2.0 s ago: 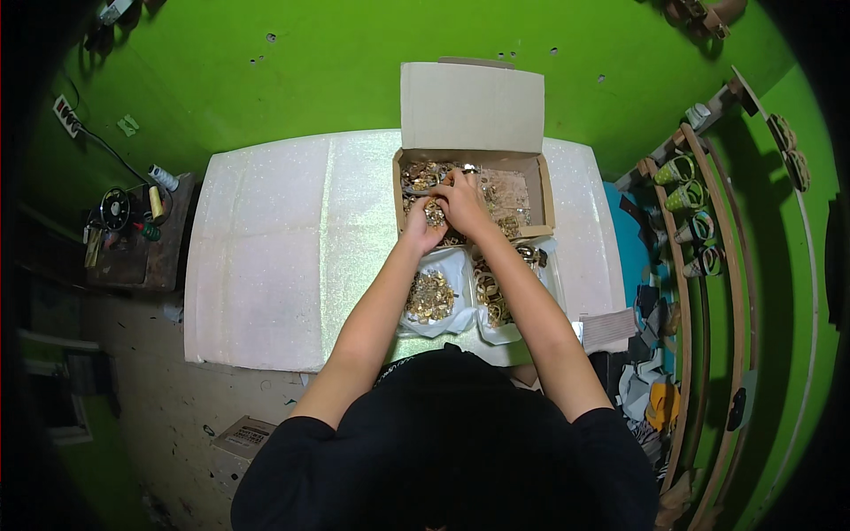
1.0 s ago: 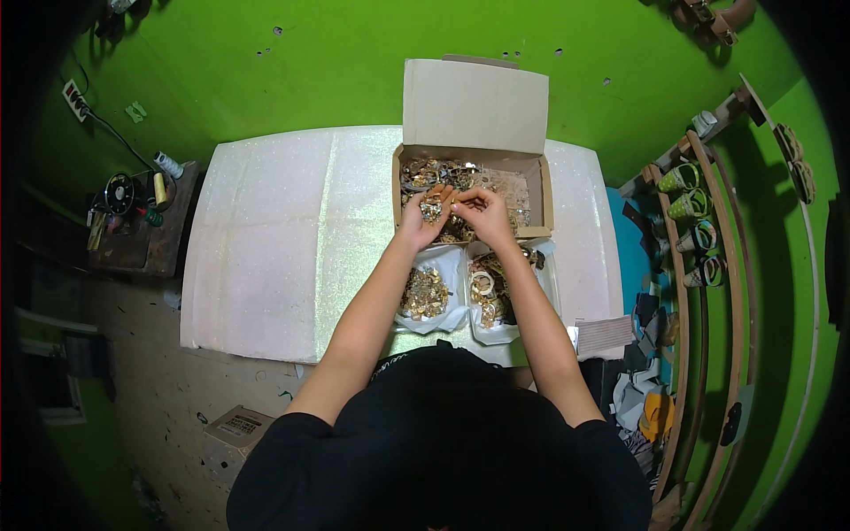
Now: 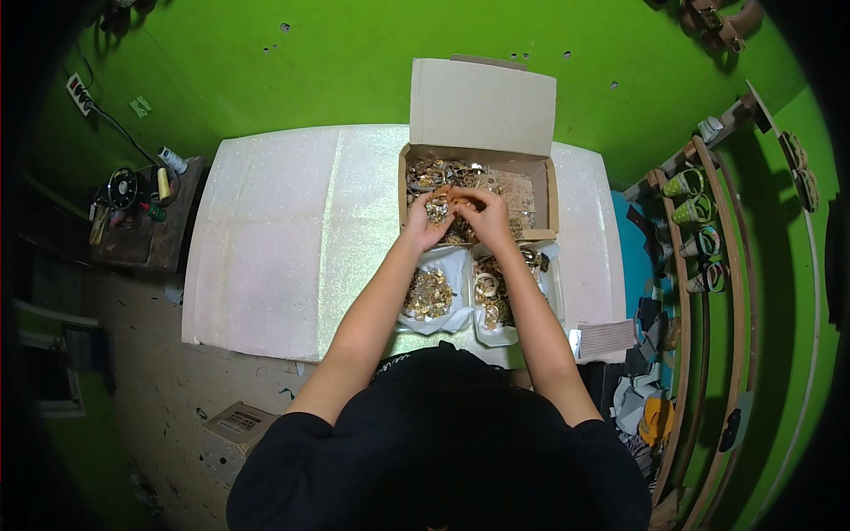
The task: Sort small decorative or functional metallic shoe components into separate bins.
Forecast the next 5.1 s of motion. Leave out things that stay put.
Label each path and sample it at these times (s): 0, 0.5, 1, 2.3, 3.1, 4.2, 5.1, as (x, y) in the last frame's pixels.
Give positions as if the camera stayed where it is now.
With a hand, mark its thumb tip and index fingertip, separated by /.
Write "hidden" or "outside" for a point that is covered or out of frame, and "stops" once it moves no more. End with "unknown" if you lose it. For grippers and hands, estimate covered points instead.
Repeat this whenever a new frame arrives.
right hand: (459, 207)/(461, 194) (477, 214)/(481, 202) (481, 213)/(480, 203) (450, 200)/(449, 187) (468, 195)/(474, 190) (515, 276)/(513, 270) (451, 206)/(446, 195)

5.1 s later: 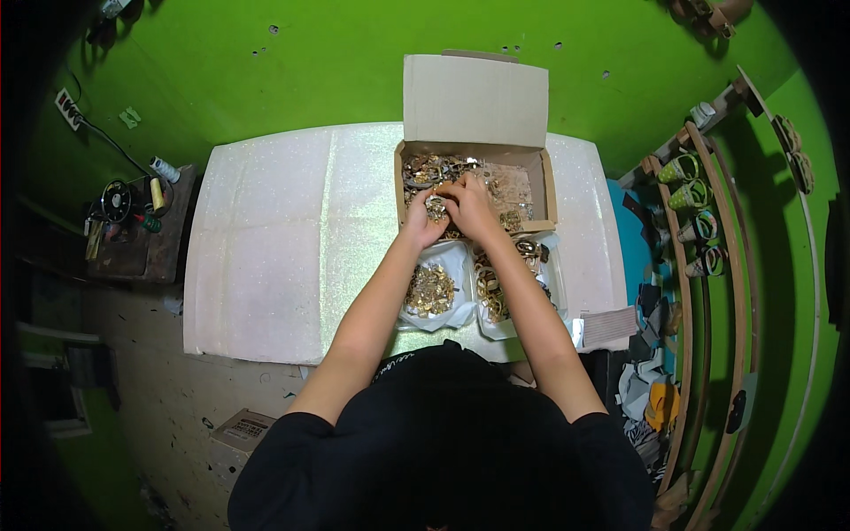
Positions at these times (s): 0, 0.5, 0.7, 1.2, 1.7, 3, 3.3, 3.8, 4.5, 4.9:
shiny silver ring buckle: (434, 203) (439, 199) (445, 196) (459, 189) (473, 183) (497, 207) (534, 252) (531, 255) hidden hidden
right hand: (449, 201)/(443, 190) (444, 202)/(444, 187) (443, 199)/(447, 189) (455, 191)/(460, 184) (475, 185)/(474, 178) (500, 210)/(494, 198) (540, 251)/(541, 246) (534, 265)/(538, 260) (475, 212)/(474, 208) (452, 198)/(449, 190)

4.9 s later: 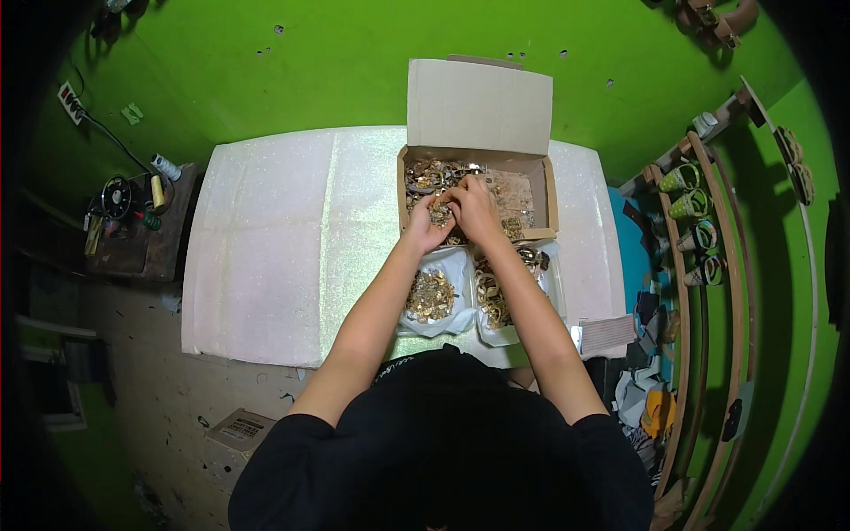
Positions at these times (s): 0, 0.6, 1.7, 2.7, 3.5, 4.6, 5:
right hand: (454, 204)/(451, 197) (461, 215)/(466, 211) (451, 214)/(450, 204) (454, 207)/(457, 207) (445, 228)/(449, 217) (440, 221)/(438, 212) (447, 208)/(447, 203)

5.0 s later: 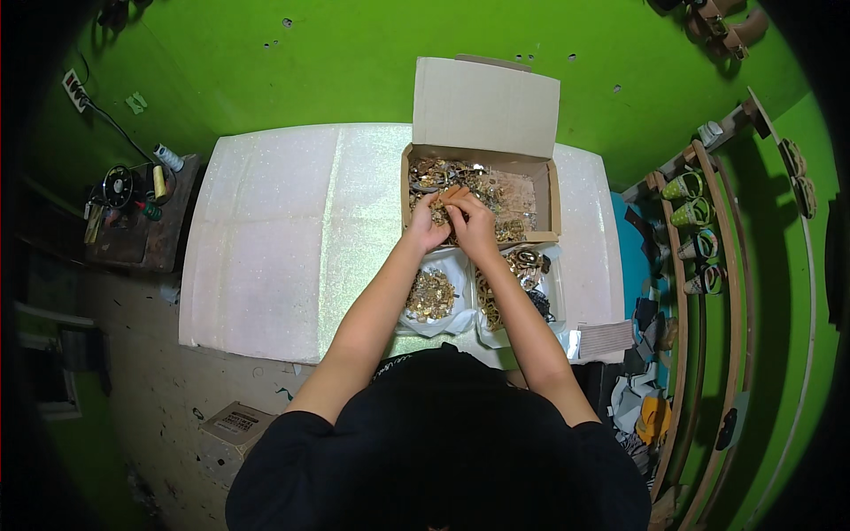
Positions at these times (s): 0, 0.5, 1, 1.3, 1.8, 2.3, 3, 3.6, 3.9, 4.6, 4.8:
right hand: (451, 208)/(451, 203) (452, 248)/(450, 239) (447, 222)/(448, 213) (447, 212)/(454, 204) (447, 217)/(455, 209) (446, 217)/(453, 209) (452, 227)/(454, 219) (457, 203)/(452, 195) (455, 207)/(450, 198) (456, 220)/(457, 214) (456, 244)/(457, 239)

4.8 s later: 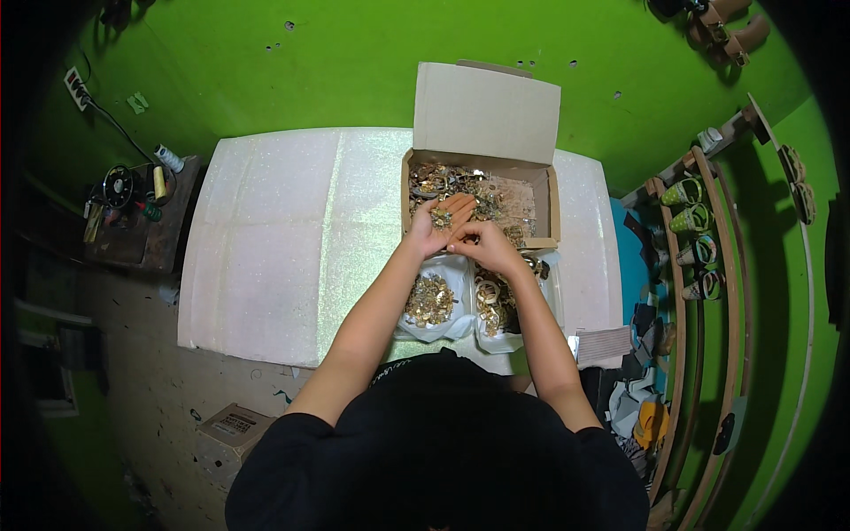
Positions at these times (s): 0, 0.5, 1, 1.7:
left hand: (438, 197)/(464, 194) (435, 199)/(447, 201) (438, 199)/(452, 202) (439, 198)/(463, 193)
right hand: (455, 250)/(456, 245) (444, 219)/(445, 206) (450, 212)/(451, 206) (453, 255)/(455, 248)

